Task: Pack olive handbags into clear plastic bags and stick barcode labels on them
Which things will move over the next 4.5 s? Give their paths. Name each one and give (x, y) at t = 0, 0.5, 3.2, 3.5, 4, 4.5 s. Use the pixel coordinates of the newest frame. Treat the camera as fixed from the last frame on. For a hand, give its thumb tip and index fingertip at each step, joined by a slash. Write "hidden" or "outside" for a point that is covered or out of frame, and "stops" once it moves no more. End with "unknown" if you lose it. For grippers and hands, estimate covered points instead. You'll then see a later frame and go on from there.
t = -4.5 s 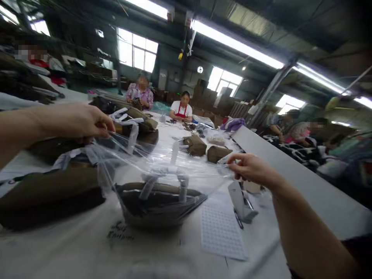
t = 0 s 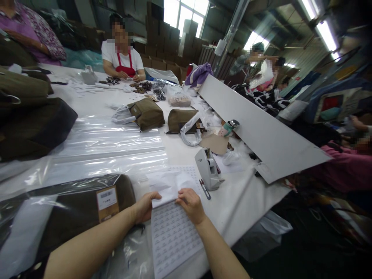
olive handbag in clear plastic bag: (67, 221) (67, 221) outside (48, 234) (62, 229) outside
sheet of barcode labels: (174, 225) (173, 220) (143, 249) stops
left hand: (164, 200)/(174, 199) (160, 196)/(164, 187) unknown
right hand: (177, 200)/(178, 199) (187, 193)/(186, 196) (15, 137)/(58, 150) (115, 194)/(119, 191) (104, 195)/(116, 184) (106, 206)/(119, 183)

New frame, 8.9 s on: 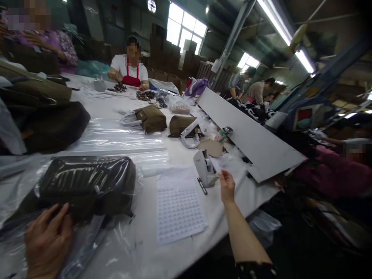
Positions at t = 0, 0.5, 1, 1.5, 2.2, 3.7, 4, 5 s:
olive handbag in clear plastic bag: hidden hidden hidden (67, 201) (82, 190) (47, 236) (42, 234) hidden
right hand: (218, 175)/(218, 172) (219, 172)/(220, 171) (206, 183)/(209, 187) (38, 228)/(49, 213) (128, 243)/(115, 251) (80, 253)/(93, 228) (83, 247)/(90, 230) (216, 175)/(218, 172)

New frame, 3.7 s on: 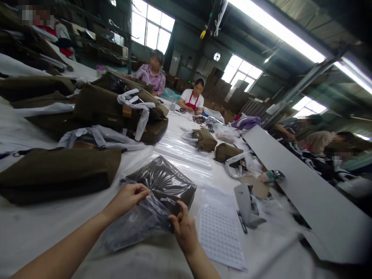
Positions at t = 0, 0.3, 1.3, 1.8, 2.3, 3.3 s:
olive handbag in clear plastic bag: (160, 192) (159, 190) hidden hidden (161, 190) (153, 188)
left hand: (151, 190)/(150, 195) (139, 198)/(142, 190) unknown
right hand: (172, 214)/(177, 202) (172, 211)/(174, 202) (271, 214)/(271, 212) (271, 216)/(269, 219) (237, 197)/(239, 204) (160, 217)/(156, 205)

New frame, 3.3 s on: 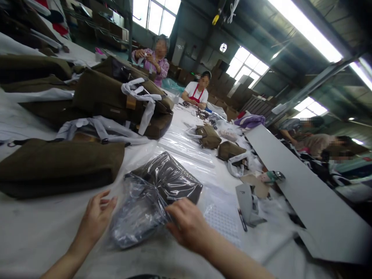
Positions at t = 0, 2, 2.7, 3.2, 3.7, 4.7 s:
olive handbag with wrapped handles: (61, 167) (61, 167) (73, 170) (131, 151) (165, 209) (147, 243)
left hand: (118, 201)/(113, 195) (82, 131)/(84, 127) (80, 101)/(93, 103) (149, 94)/(150, 105) (208, 178)/(193, 181) (131, 211)/(134, 198)

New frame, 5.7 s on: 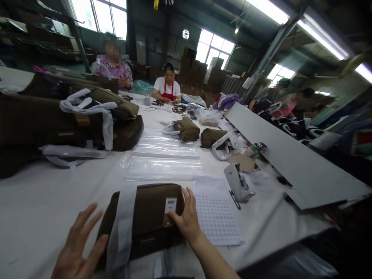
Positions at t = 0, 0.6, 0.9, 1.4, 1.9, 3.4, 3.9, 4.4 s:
olive handbag with wrapped handles: (145, 219) (149, 210) (151, 211) (154, 209) (154, 210) (151, 209) (148, 205) (148, 205)
black thread snips: (235, 200) (235, 200) (232, 195) (238, 199) (191, 185) (187, 181) (239, 195) (236, 201)
left hand: (111, 230)/(111, 208) (156, 194)/(163, 185) (179, 177)/(176, 180) (181, 171)/(179, 175) (180, 176)/(177, 180) (181, 175)/(179, 179) unknown
right hand: (171, 211)/(180, 190) (186, 203)/(190, 187) (234, 197)/(234, 193) (240, 200)/(237, 201) (194, 184)/(189, 188) (186, 184)/(187, 189) (239, 199)/(239, 194) (195, 177)/(193, 172)

